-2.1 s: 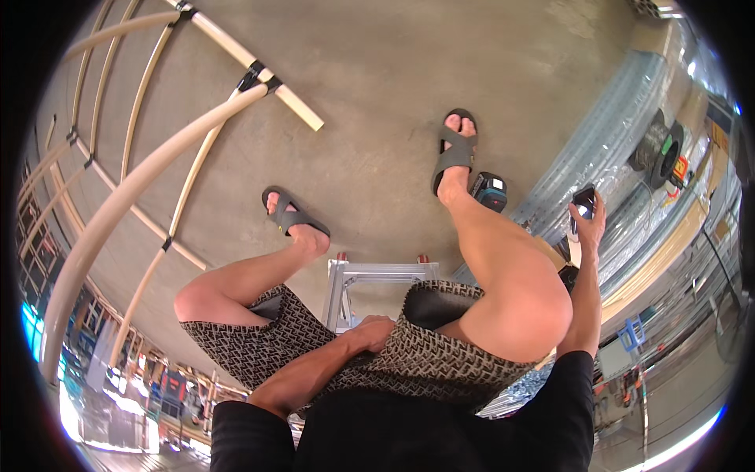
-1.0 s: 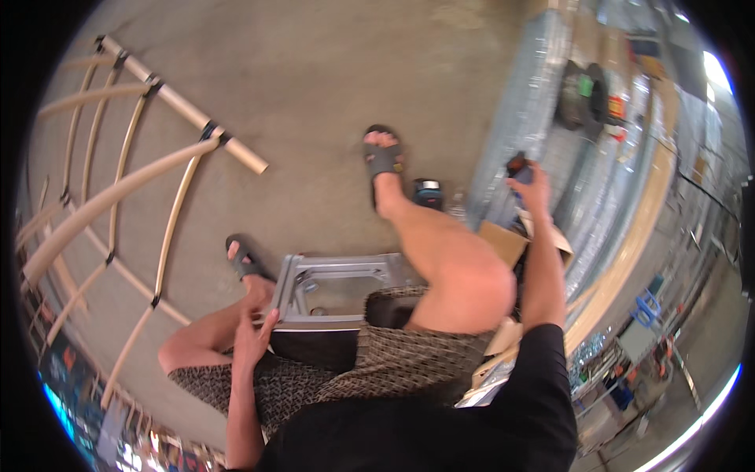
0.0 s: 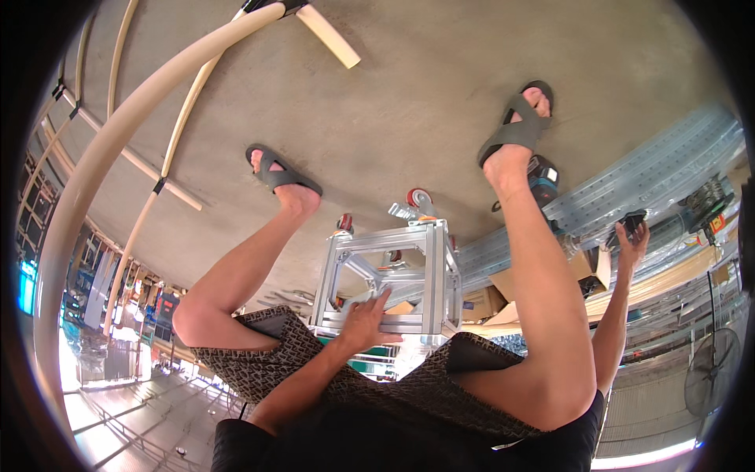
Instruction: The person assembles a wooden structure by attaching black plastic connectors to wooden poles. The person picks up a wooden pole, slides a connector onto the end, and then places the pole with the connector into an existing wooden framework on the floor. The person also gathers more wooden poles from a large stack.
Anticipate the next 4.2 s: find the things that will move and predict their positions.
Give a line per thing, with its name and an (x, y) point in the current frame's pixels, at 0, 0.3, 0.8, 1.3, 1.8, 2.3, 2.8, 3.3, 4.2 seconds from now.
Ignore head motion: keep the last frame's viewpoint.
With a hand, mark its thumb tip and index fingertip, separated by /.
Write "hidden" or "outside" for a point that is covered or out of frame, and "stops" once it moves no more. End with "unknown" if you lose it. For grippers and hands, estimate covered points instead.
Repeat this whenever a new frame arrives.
aluminum frame stool on casters: (387, 281) (388, 270) (393, 261) (376, 256) (361, 241) stops
smartphone: (634, 223) (633, 230) (625, 214) (628, 209) (623, 233) (625, 239) stops
left hand: (400, 336)/(387, 293) (408, 335)/(396, 308) (405, 311)/(390, 291) (396, 294)/(391, 272) (336, 204)/(361, 195) (348, 187)/(359, 170) (359, 214)/(365, 196) (445, 254)/(448, 234) (415, 256)/(418, 239)
right hand: (615, 197)/(626, 186) (618, 228)/(635, 226) (608, 213)/(635, 210) (607, 202)/(634, 200) (605, 203)/(632, 213) (534, 284)/(539, 284) (544, 261)/(540, 255) (539, 258)/(543, 252) (553, 249)/(554, 251)

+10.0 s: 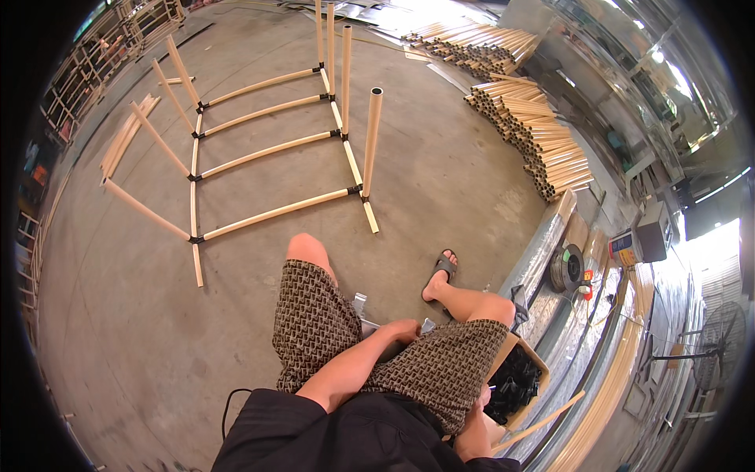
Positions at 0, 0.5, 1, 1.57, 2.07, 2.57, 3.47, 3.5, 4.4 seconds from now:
long wooden pole: (533, 428) (533, 428) (533, 428) (533, 428) (496, 455) (497, 468) (572, 432) (575, 426) (417, 390)
left hand: (419, 345)/(417, 337) (406, 338)/(411, 332) (396, 321)/(397, 318) (381, 292)/(375, 293) (377, 290)/(371, 291) (379, 307)/(375, 310) (516, 360)/(545, 339) (528, 372)/(562, 351) (451, 445)/(452, 442)

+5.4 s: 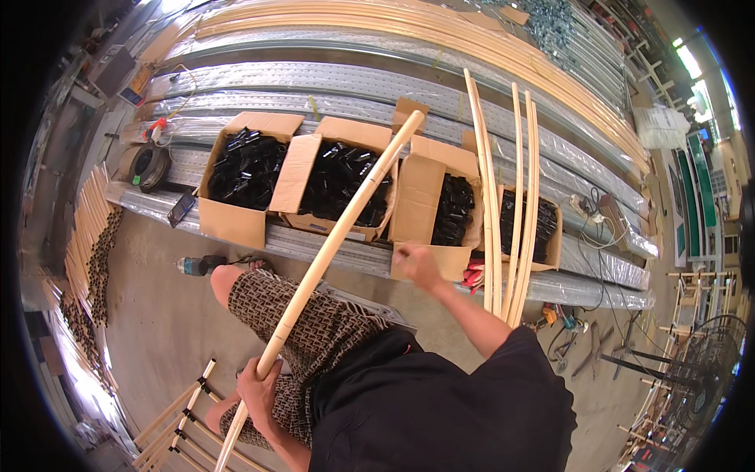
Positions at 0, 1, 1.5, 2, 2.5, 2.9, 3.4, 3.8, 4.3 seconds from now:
long wooden pole: (309, 283) (303, 328) (310, 321) (312, 333) stops
black plastic connector: hidden hidden (376, 246) (238, 377) (244, 380) (246, 388) (258, 396) (259, 411) (263, 424)
left hand: (279, 363)/(266, 366) (291, 367)/(268, 359) (281, 348)/(270, 335) (233, 387)/(227, 370) (242, 385)/(229, 371) (247, 393)/(231, 379) (244, 395)/(232, 384) (250, 412)/(235, 401) (256, 422)/(242, 415)
right hand: (400, 258)/(402, 254) (448, 218)/(455, 220) (390, 258)/(380, 236) (253, 381)/(238, 366) (253, 391)/(234, 371) (248, 395)/(230, 376) (242, 393)/(241, 382) (240, 403)/(242, 399) (248, 416)/(235, 401)

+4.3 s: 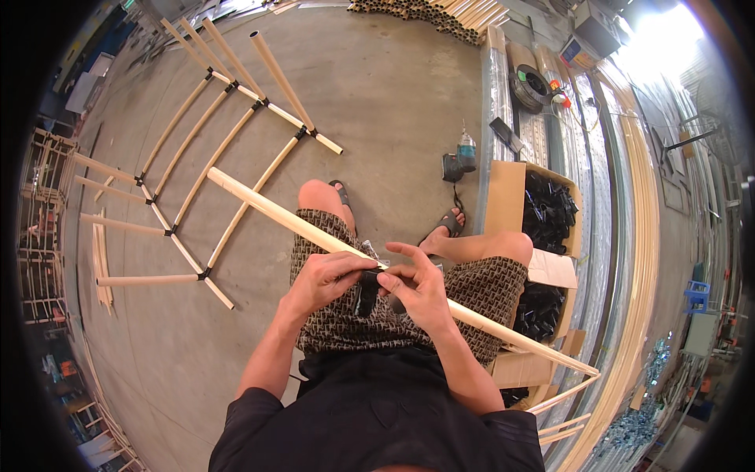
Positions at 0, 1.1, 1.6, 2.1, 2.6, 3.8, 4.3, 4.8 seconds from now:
long wooden pole: (392, 274) (392, 274) (390, 266) (398, 266) (407, 271) (410, 276) (446, 283) (397, 261)
black plastic connector: (367, 290) (343, 310) (199, 205) (217, 216) (226, 225) (224, 183) (203, 187) (212, 196)
left hand: (360, 274)/(374, 260) (330, 295)/(344, 281) (192, 202)/(197, 188) (213, 201)/(221, 196) (228, 209)/(238, 205) (231, 193)/(231, 175) (209, 193)/(204, 175) (221, 205)/(218, 178)
right hand: (383, 275)/(389, 249) (359, 294)/(364, 281) (426, 296)/(427, 282) (440, 295)/(440, 281) (453, 299)/(452, 282) (438, 290)/(433, 285) (414, 285)/(417, 272) (425, 284)/(429, 273)

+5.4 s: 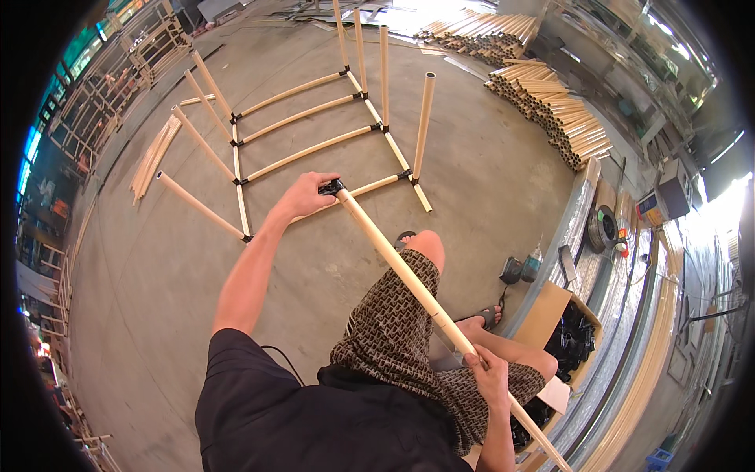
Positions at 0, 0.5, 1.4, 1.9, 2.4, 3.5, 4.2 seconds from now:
long wooden pole: (442, 319) (445, 328) (488, 400) (489, 408) (491, 428) outside hidden
black plastic connector: (330, 188) (327, 187) hidden hidden hidden (502, 446) (483, 386)
left hand: (332, 200)/(338, 178) (330, 197)/(333, 175) (431, 239)/(439, 223) (476, 277)/(489, 266) (491, 295)/(505, 286) (493, 451)/(505, 439) (477, 392)/(479, 378)
right hand: (468, 356)/(476, 349) (460, 356)/(468, 345) (458, 353)/(464, 351) (472, 355)/(478, 358) (480, 393)/(467, 388) outside (520, 403)/(519, 403)

